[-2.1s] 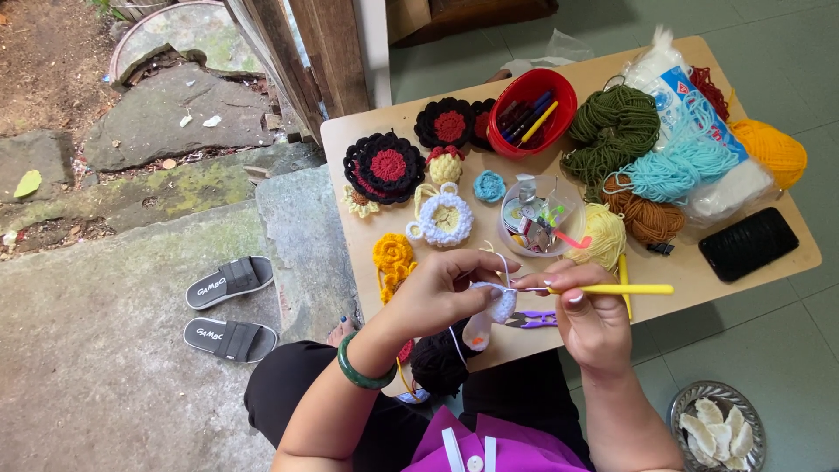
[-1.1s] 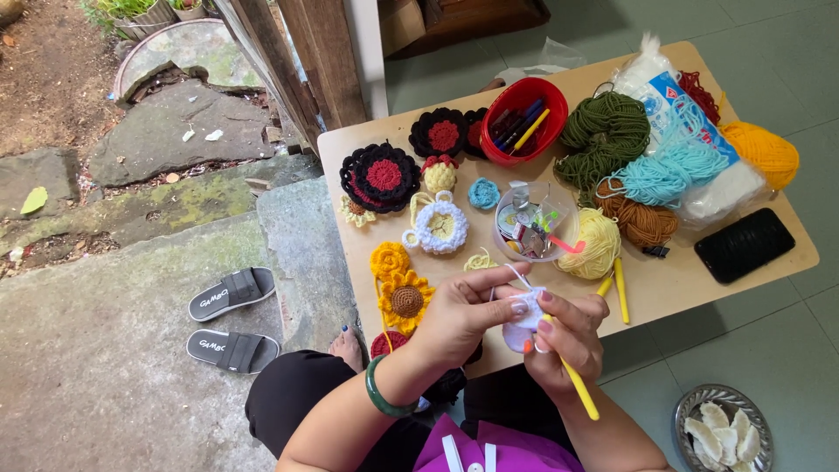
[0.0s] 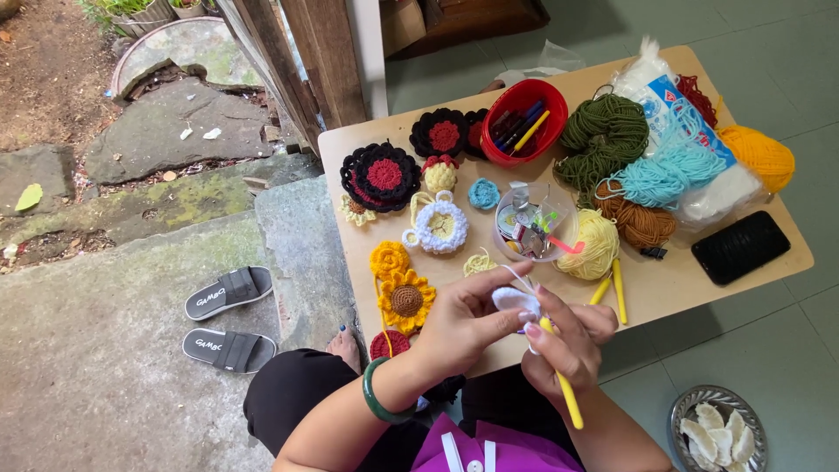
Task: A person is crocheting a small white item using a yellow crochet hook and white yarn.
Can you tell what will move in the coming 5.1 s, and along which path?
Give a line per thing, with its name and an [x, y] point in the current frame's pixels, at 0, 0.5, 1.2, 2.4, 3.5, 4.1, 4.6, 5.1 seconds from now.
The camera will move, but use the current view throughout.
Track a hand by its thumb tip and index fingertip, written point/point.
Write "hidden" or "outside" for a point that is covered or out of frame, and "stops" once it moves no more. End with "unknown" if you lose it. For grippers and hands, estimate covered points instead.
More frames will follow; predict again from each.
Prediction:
yellow crochet hook: [557, 366] [596, 334] [595, 310] [607, 314] [602, 350] [586, 347] [597, 329] [599, 334]
small white crochet piece with its yarn: [516, 307] [504, 318] [513, 317] [501, 319] [521, 331] [512, 322] [511, 340] [494, 327]
left hand: [527, 316]/[530, 264] [512, 309]/[521, 254] [523, 316]/[532, 260] [499, 298]/[514, 253] [507, 317]/[509, 244] [513, 307]/[512, 240] [517, 320]/[523, 253] [504, 322]/[512, 246]
right hand: [541, 331]/[532, 335] [574, 329]/[569, 329] [585, 311]/[570, 304] [584, 316]/[568, 308] [570, 345]/[561, 338] [552, 322]/[547, 330] [573, 332]/[571, 332] [579, 336]/[573, 332]

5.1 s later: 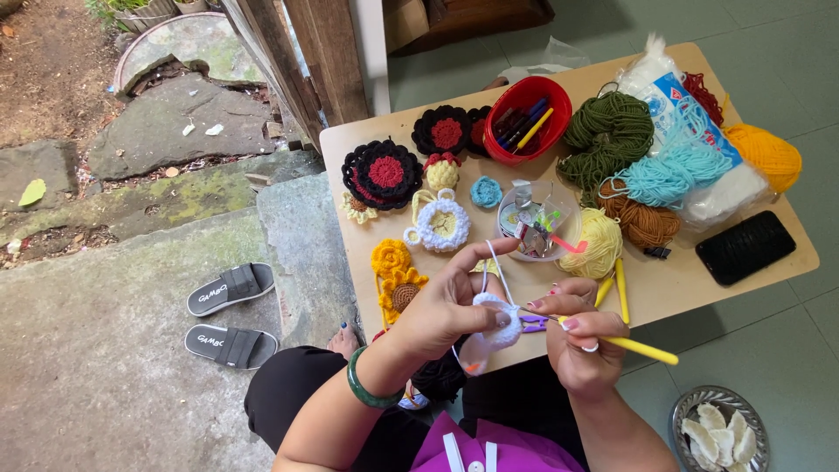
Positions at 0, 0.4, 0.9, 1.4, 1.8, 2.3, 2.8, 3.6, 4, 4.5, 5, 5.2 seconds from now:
yellow crochet hook: [600, 334] [598, 309] [600, 306] [604, 319] [596, 354] [586, 364] [607, 318] [601, 336] [603, 330] [601, 312] [605, 311] [609, 320]
small white crochet piece with its yarn: [494, 326] [509, 321] [509, 316] [497, 318] [506, 313] [530, 331] [511, 321] [511, 328] [499, 326] [518, 326] [503, 326] [499, 325]
left hand: [504, 321]/[514, 245] [515, 317]/[521, 252] [514, 303]/[508, 233] [497, 296]/[502, 238] [501, 298]/[497, 239] [517, 322]/[512, 236] [508, 310]/[499, 223] [512, 317]/[507, 236] [507, 317]/[502, 228] [516, 316]/[512, 236] [504, 306]/[504, 233] [503, 306]/[502, 235]
right hand: [581, 336]/[574, 332] [590, 314]/[571, 306] [582, 304]/[568, 300] [577, 318]/[565, 314] [559, 336]/[554, 327] [561, 350]/[555, 349] [594, 319]/[577, 314] [577, 336]/[573, 335] [580, 331]/[574, 331] [588, 315]/[572, 307] [590, 314]/[570, 308] [583, 322]/[569, 318]

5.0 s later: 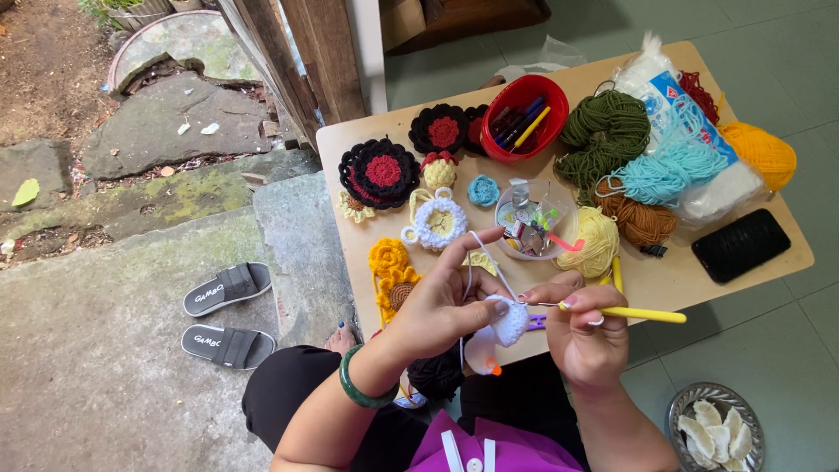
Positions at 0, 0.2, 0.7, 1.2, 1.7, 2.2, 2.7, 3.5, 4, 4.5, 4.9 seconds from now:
yellow crochet hook: [603, 309] [607, 318] [570, 364] [612, 328] [558, 373] [603, 346] [604, 317] [598, 310] [590, 366] [597, 346] [601, 311]
small white crochet piece with its yarn: [502, 325] [498, 324] [526, 309] [501, 328] [515, 319] [505, 326] [507, 326] [507, 315] stops
left hand: [503, 305]/[503, 232] [502, 305]/[500, 235] [526, 310]/[498, 233] [505, 314]/[501, 227] [521, 318]/[500, 231] [509, 318]/[502, 229] [508, 319]/[507, 236] [507, 300]/[495, 224] [507, 298]/[486, 225] [505, 296]/[483, 226] [499, 283]/[478, 227]
right hand: [588, 312]/[569, 306] [582, 320]/[568, 317] [544, 326]/[539, 327] [593, 325]/[576, 324] [530, 338]/[528, 337] [580, 339]/[576, 341] [589, 320]/[577, 314] [584, 309]/[570, 304] [555, 347]/[552, 338] [571, 324]/[564, 319] [581, 306]/[567, 303]

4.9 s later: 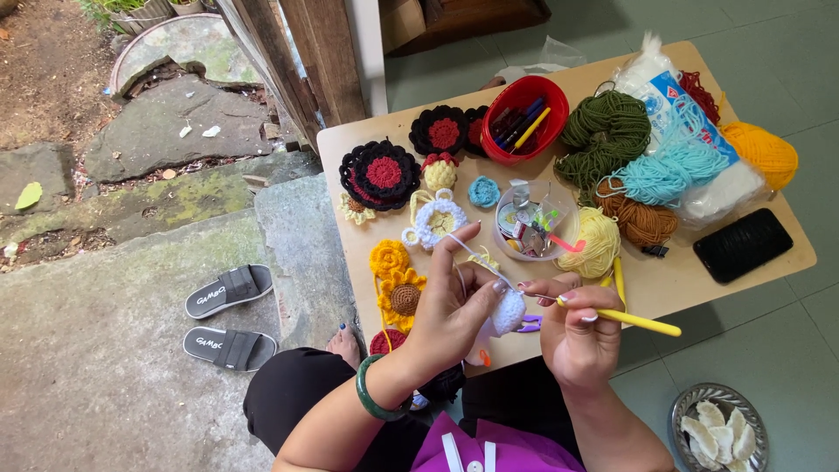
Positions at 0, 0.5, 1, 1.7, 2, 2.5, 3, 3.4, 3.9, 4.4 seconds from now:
yellow crochet hook: [602, 312] [582, 351] [577, 368] [605, 358] [609, 325] [556, 369] [602, 339] [608, 333] [600, 324] [608, 316]
small white crochet piece with its yarn: [505, 315] [502, 307] [520, 304] [515, 334] [505, 320] [514, 310] [507, 323] [494, 322] [512, 326] [505, 327]
left hand: [499, 285]/[478, 228] [492, 286]/[471, 235] [512, 298]/[466, 228] [502, 314]/[476, 217] [500, 303]/[473, 213] [521, 316]/[489, 229] [507, 310]/[486, 224] [502, 313]/[494, 226] [516, 316]/[493, 227] [504, 306]/[488, 227]
right hand: [582, 307]/[568, 304] [544, 336]/[541, 326] [539, 339]/[544, 331] [576, 360]/[569, 348] [592, 325]/[574, 315] [542, 335]/[527, 335] [579, 331]/[575, 331] [583, 332]/[574, 330] [569, 322]/[566, 321] [586, 317]/[570, 311]

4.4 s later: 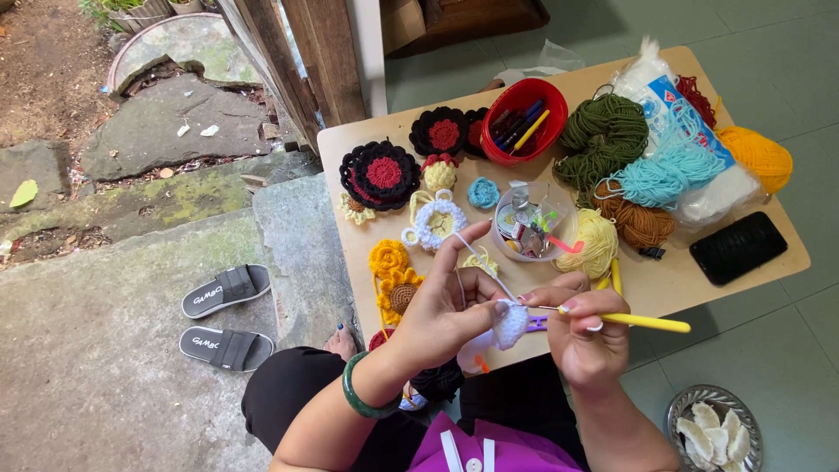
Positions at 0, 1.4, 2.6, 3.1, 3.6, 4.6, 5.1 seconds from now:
yellow crochet hook: [607, 316] [604, 356] [605, 346] [609, 338] [599, 315] [609, 341] [565, 369]
small white crochet piece with its yarn: [505, 326] [511, 342] [505, 331] [496, 323] [508, 325] [502, 330] [519, 309]
left hand: [504, 305]/[489, 227] [505, 323]/[488, 221] [510, 317]/[497, 230] [501, 316]/[497, 231] [512, 315]/[505, 236] [503, 313]/[498, 241] [513, 300]/[486, 234]
right hand: [586, 317]/[569, 311] [573, 356]/[565, 346] [586, 343]/[577, 338] [583, 334]/[573, 332] [580, 317]/[571, 311] [578, 343]/[563, 333] [534, 343]/[534, 336]

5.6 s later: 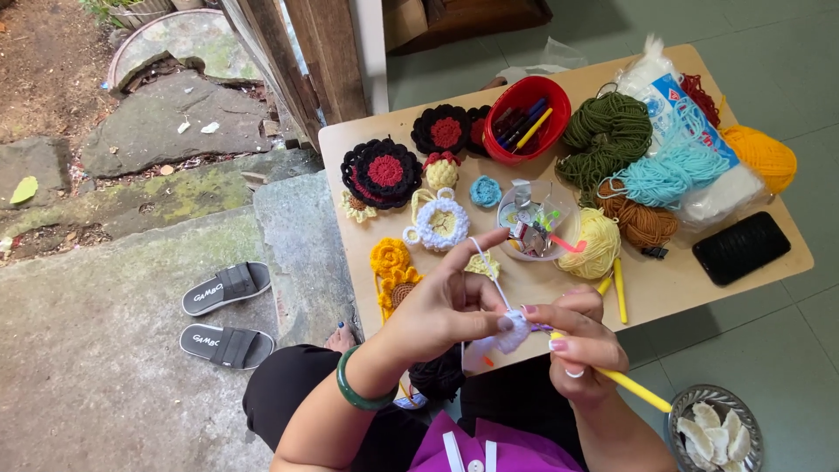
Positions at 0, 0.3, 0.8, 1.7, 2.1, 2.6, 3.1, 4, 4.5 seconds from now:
yellow crochet hook: [598, 366] [611, 339] [582, 386] [607, 335] [589, 355] [597, 359] [603, 351] [601, 310] [612, 336]
small white crochet piece with its yarn: [505, 336] [507, 314] [518, 350] [496, 319] [499, 317] [497, 320] [492, 321] [517, 334] [503, 328]
left hand: [507, 324]/[507, 234] [504, 305]/[508, 232] [529, 337]/[533, 258] [500, 317]/[510, 248] [507, 311]/[498, 229] [504, 313]/[501, 234] [500, 312]/[503, 236] [516, 309]/[512, 241] [505, 309]/[511, 244]
right hand: [571, 365]/[563, 354] [590, 336]/[577, 332] [539, 366]/[552, 372] [583, 332]/[573, 330] [562, 346]/[556, 342] [571, 345]/[559, 342] [575, 341]/[567, 338] [583, 308]/[574, 304] [580, 335]/[568, 331]

